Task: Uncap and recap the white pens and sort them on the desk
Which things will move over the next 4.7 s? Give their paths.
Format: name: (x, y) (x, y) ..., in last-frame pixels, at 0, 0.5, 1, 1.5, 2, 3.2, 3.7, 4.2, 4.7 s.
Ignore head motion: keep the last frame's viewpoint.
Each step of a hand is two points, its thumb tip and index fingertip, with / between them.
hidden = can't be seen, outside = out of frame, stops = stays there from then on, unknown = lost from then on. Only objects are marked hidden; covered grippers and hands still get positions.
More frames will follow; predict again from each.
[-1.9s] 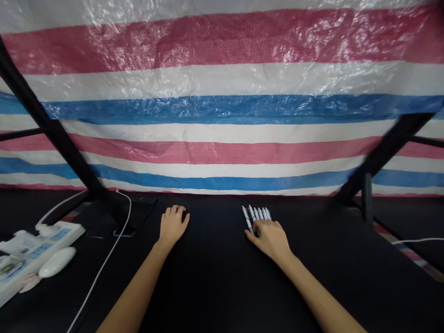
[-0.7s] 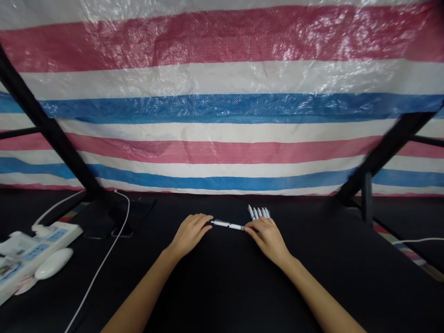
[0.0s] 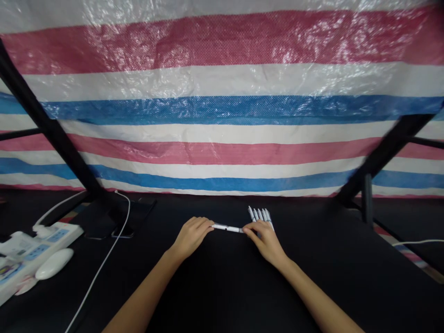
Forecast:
white pen with grey grip: (230, 228) (228, 230) (229, 225) (230, 225) (231, 225) (230, 226) (229, 226) (228, 225) (222, 223)
left hand: (212, 227)/(215, 226) (209, 222)/(209, 232) (208, 222)/(210, 227) (208, 217)/(210, 230) (209, 222)/(211, 223) (208, 220)/(208, 226) (209, 219)/(208, 229) (208, 216)/(208, 232) (201, 211)/(198, 225)

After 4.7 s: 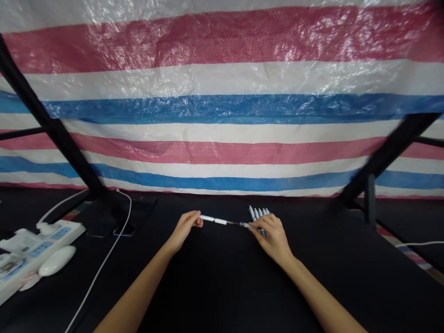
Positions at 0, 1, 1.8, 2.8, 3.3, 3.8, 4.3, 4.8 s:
left hand: (201, 211)/(198, 224) (197, 210)/(194, 221) (208, 217)/(207, 229) (210, 219)/(209, 228) (208, 218)/(208, 229) stops
right hand: (251, 225)/(250, 227) (252, 226)/(249, 222) (247, 230)/(243, 227) (246, 228)/(245, 218) (248, 226)/(246, 229) (247, 228)/(245, 227) (248, 227)/(247, 234) (250, 226)/(248, 229)

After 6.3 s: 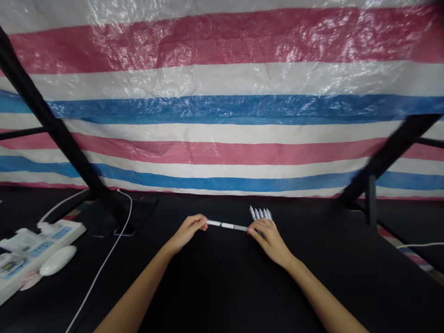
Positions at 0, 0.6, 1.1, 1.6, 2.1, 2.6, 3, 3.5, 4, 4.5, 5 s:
white pen with grey grip: (228, 226) (225, 227) (206, 229) (198, 230) (194, 232) (194, 230) (195, 231) (196, 230) (201, 227) (206, 233) (198, 247)
white pen with grey grip: (253, 215) (253, 215) (253, 215) (253, 215) (253, 215) (253, 215) (253, 215) (253, 215) (255, 223) (245, 216) (240, 221)
left hand: (208, 218)/(207, 228) (207, 215)/(207, 226) (202, 211)/(199, 201) (197, 208)/(198, 203) (197, 208)/(198, 203) (197, 208)/(198, 202) (197, 208)/(198, 205) (197, 207)/(197, 203) (198, 206)/(198, 200) (207, 210)/(210, 208) (214, 218)/(218, 212)
right hand: (248, 228)/(249, 236) (246, 232)/(247, 244) (234, 251)/(238, 255) (252, 225)/(251, 235) (253, 223)/(256, 233) (252, 228)/(255, 231) (252, 227)/(254, 230) (252, 229)/(253, 229) (254, 232)/(249, 226) (251, 223)/(247, 219) (248, 217)/(243, 218)

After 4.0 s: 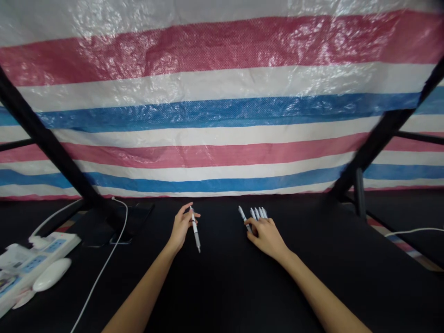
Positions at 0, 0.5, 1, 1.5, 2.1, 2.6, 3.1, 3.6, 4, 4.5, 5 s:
white pen with grey grip: (196, 230) (201, 235) (192, 251) stops
white pen with grey grip: (246, 222) (237, 216) (230, 221) (226, 219) stops
left hand: (194, 209)/(193, 203) (203, 213)/(206, 211) (210, 220)/(214, 214) (211, 219)/(212, 217) (214, 223)/(213, 216) (213, 223)/(214, 216) (212, 221)/(212, 215) (213, 223)/(213, 216) (211, 218)/(213, 221) stops
right hand: (250, 231)/(245, 226) (246, 223)/(242, 219) (243, 217)/(239, 219) (237, 214)/(234, 216) stops

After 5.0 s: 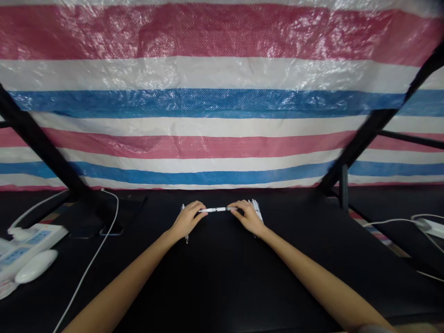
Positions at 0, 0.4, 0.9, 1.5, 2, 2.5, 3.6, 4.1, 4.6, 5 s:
white pen with grey grip: (221, 209) (219, 209) (212, 204) (212, 204) (217, 207) (220, 209) (221, 214) stops
left hand: (207, 212)/(207, 213) (203, 206)/(204, 212) (195, 201)/(195, 210) (195, 201)/(194, 211) (200, 204)/(201, 211) (204, 209)/(205, 211) (214, 217)/(217, 218) (227, 218)/(224, 220) stops

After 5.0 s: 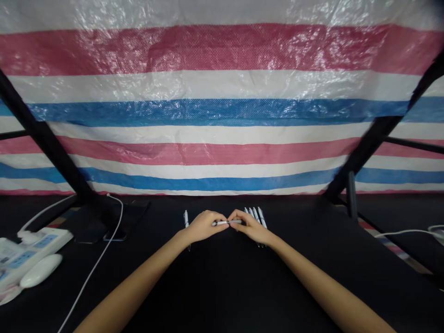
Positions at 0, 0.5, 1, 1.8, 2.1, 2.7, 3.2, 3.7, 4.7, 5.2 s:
left hand: (229, 225)/(228, 227) (227, 223)/(227, 226) (228, 223)/(223, 222) (211, 211)/(213, 212) (210, 212)/(212, 208) (212, 206)/(207, 226) (216, 223)/(216, 208) (217, 207)/(212, 221) (212, 211)/(212, 208) (211, 212)/(211, 208)
right hand: (230, 223)/(229, 223) (229, 221)/(229, 225) (230, 214)/(233, 228) (234, 211)/(233, 223) (234, 211)/(233, 223) (234, 212)/(234, 222) (235, 209)/(234, 221) (235, 212)/(232, 217) (232, 214)/(231, 226) (229, 219)/(229, 223)

